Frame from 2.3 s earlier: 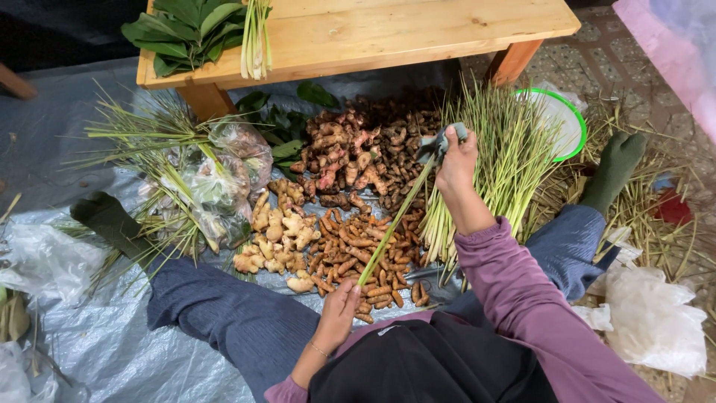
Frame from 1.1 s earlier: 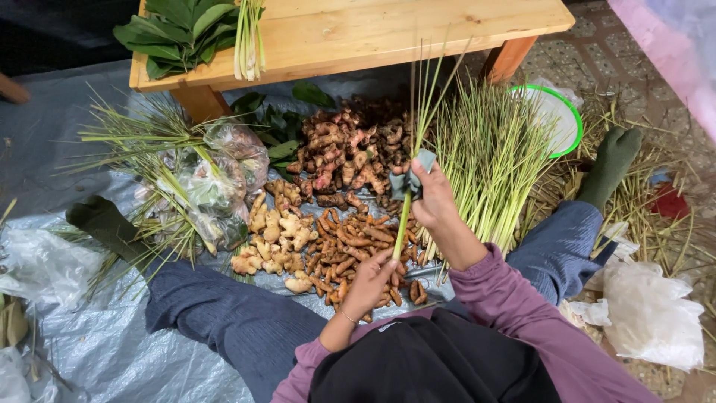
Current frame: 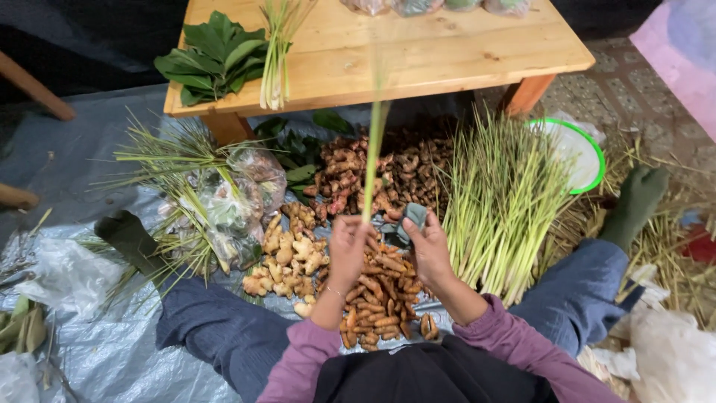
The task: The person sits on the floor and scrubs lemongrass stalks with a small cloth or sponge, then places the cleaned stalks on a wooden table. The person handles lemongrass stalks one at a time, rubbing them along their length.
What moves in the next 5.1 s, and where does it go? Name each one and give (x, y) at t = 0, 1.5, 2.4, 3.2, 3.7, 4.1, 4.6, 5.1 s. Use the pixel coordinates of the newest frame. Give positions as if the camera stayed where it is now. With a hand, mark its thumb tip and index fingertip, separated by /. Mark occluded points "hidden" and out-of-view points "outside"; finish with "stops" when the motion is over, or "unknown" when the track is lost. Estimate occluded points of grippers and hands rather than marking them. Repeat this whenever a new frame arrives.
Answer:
small grey-blue cloth: (411, 219) (468, 239) (462, 241) (454, 233) (452, 227) (400, 236) (429, 194) (407, 232)
lemongrass stalk with forked tip: hidden hidden (447, 223) (443, 226) (395, 245) (395, 180) (424, 191) (411, 168)
left hand: (365, 223)/(364, 220) (434, 257)/(436, 255) (429, 267)/(429, 261) (417, 282)/(418, 276) (361, 314)/(364, 310) (391, 258)/(391, 254) (403, 277)/(403, 269) (400, 266)/(396, 261)
right hand: (408, 220)/(414, 210) (470, 230)/(474, 223) (461, 234)/(461, 231) (451, 231)/(452, 227) (451, 222)/(452, 219) (401, 218)/(393, 216) (426, 182)/(424, 179) (397, 234)/(401, 215)

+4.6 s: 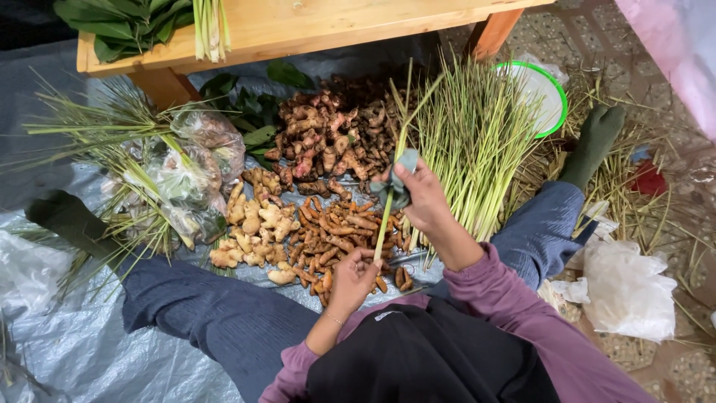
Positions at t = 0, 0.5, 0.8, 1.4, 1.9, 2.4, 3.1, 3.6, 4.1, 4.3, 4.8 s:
small grey-blue cloth: (399, 177) (380, 219) (386, 206) (380, 209) (392, 186) (380, 210) (390, 189) (388, 220) (389, 215) (377, 207) (381, 196)
lemongrass stalk with forked tip: (395, 174) (378, 149) (388, 150) (383, 142) (394, 146) (383, 134) (389, 144) (358, 149) (333, 160) (356, 160) (369, 179)
left hand: (378, 260)/(378, 252) (374, 250)/(370, 245) (378, 254)/(375, 245) (382, 245)/(376, 231) (387, 245)/(377, 235) (376, 241)/(371, 232) (379, 248)/(382, 241) (370, 219)/(370, 208) (358, 209)/(371, 214) (364, 228)/(371, 224) (372, 239)/(380, 241)
right hand: (396, 164)/(394, 160) (369, 222)/(371, 201) (370, 204)/(374, 185) (371, 206)/(372, 189) (382, 182)/(387, 165) (371, 210)/(371, 192) (388, 180)/(389, 170) (375, 224)/(383, 208) (391, 207)/(385, 199) (374, 207)/(368, 192) (373, 182)/(373, 182)

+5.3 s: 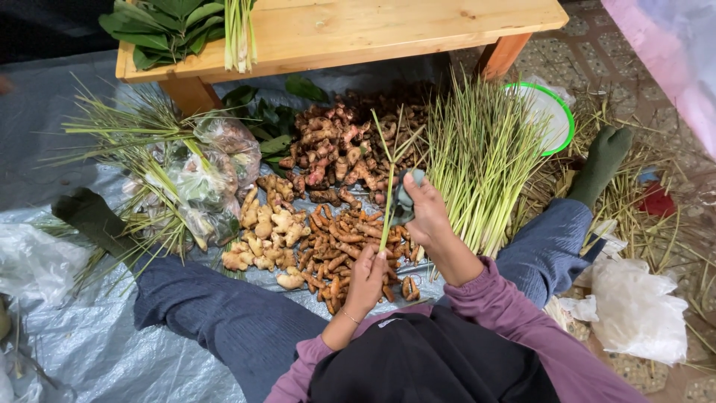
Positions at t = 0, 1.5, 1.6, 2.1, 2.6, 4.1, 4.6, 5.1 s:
small grey-blue cloth: (407, 194) (407, 195) (411, 190) (422, 179) (411, 204) (409, 173) (416, 158) (443, 154)
lemongrass stalk with forked tip: (389, 201) (394, 208) (396, 209) (403, 210) (392, 193) (395, 201) (397, 204) (385, 199)
right hand: (407, 168)/(403, 183) (405, 184)/(403, 186) (410, 179)/(408, 181) (433, 162)/(425, 166) (437, 180)/(409, 182) (413, 167)/(409, 172) (422, 145)/(412, 143) (474, 149)/(462, 134)

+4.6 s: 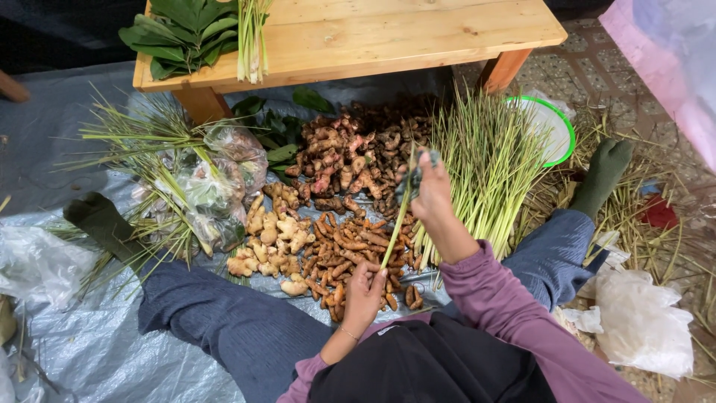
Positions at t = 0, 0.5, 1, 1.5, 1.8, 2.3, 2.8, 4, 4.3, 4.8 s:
small grey-blue cloth: (420, 170) (446, 167) (393, 221) (418, 192) (425, 177) (374, 244) (390, 205) (396, 223) (386, 217) (408, 183)
lemongrass stalk with forked tip: (401, 215) (388, 210) (386, 217) (394, 223) (374, 217) (370, 201) (388, 208) (382, 202) (386, 207) (395, 212)
left hand: (381, 271)/(381, 270) (368, 265)/(377, 262) (373, 258)/(385, 254) (375, 267)/(388, 264) (365, 259)/(376, 256) (370, 258)/(373, 250) (384, 261)/(385, 259) (371, 254)/(372, 252) (375, 258)/(374, 256) (380, 264)/(379, 262)
right hand: (425, 158)/(416, 155) (476, 163)/(464, 148) (394, 207)/(381, 203) (422, 167)/(415, 174) (454, 165)/(432, 153) (369, 246)/(361, 227) (391, 201)/(390, 194) (393, 208)/(392, 209) (382, 212)/(388, 210) (403, 173)/(411, 174)

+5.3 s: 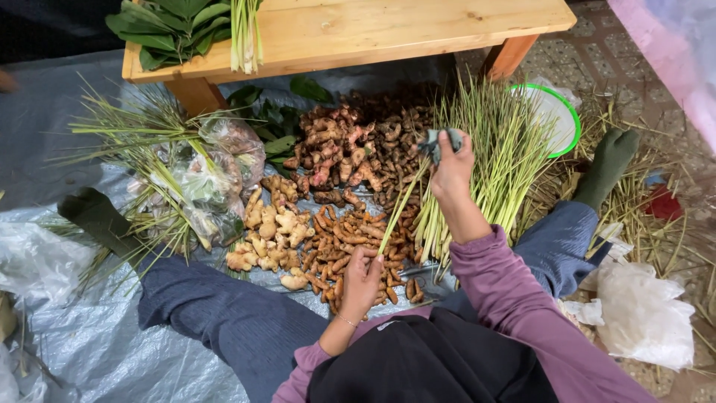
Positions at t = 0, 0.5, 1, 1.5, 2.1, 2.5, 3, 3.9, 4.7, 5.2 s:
small grey-blue cloth: (441, 143) (381, 227) (411, 181) (417, 184) (393, 228) (395, 203) (387, 206) (410, 163) (428, 165) (422, 220)
lemongrass stalk with forked tip: (403, 201) (382, 183) (402, 199) (420, 174) (417, 164) (414, 157) (408, 158) (384, 205) (282, 161) (229, 32)
left hand: (378, 256)/(377, 253) (371, 237)/(374, 239) (383, 248)/(383, 242) (389, 261)/(390, 246) (388, 253)/(383, 238) (382, 240)/(381, 235) (382, 242)/(375, 233) (344, 279)/(341, 270) (259, 243)/(257, 247) (236, 81)/(230, 80)
right hand: (442, 133)/(445, 133) (377, 223)/(374, 223) (411, 173)/(412, 174) (413, 176)/(417, 176) (384, 224)/(390, 219) (390, 195)/(392, 194) (379, 202)/(383, 196) (413, 153)/(412, 153) (437, 160)/(439, 161) (420, 212)/(425, 214)

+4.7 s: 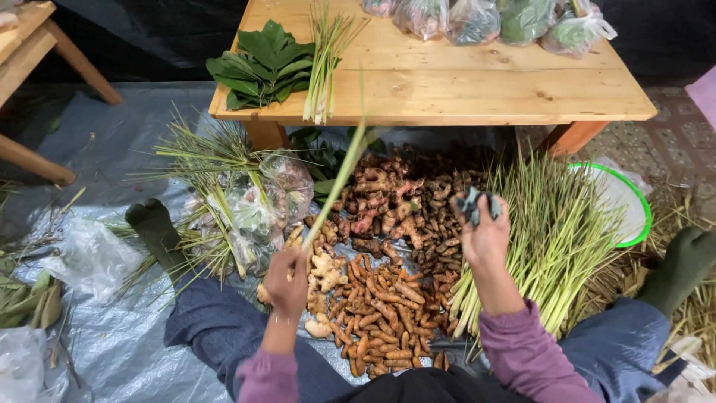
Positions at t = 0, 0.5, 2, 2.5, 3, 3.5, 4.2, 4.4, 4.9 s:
small grey-blue cloth: (477, 205) (462, 258) (509, 289) (523, 258) (431, 258) (470, 228) (443, 244) (419, 269) (457, 226)
lemongrass stalk with forked tip: (341, 179) (317, 66) hidden hidden hidden hidden hidden hidden hidden
long lemongrass stalk: hidden hidden hidden (501, 257) (458, 206) (474, 220) (468, 188) (449, 183) (476, 192)
left hand: (306, 249)/(304, 253) (313, 107)/(309, 105) (499, 313)/(501, 305) (478, 304)/(485, 290) (411, 271)/(421, 271) (419, 298)/(428, 276) (416, 286)/(418, 280) (408, 274)/(407, 268) (421, 279)/(414, 274)
right hand: (486, 201)/(488, 203) (462, 249)/(465, 252) (515, 289)/(506, 273) (520, 251)/(524, 241) (434, 252)/(437, 236) (479, 211)/(466, 195) (448, 232)/(441, 207) (414, 269)/(417, 242) (456, 218)/(457, 196)

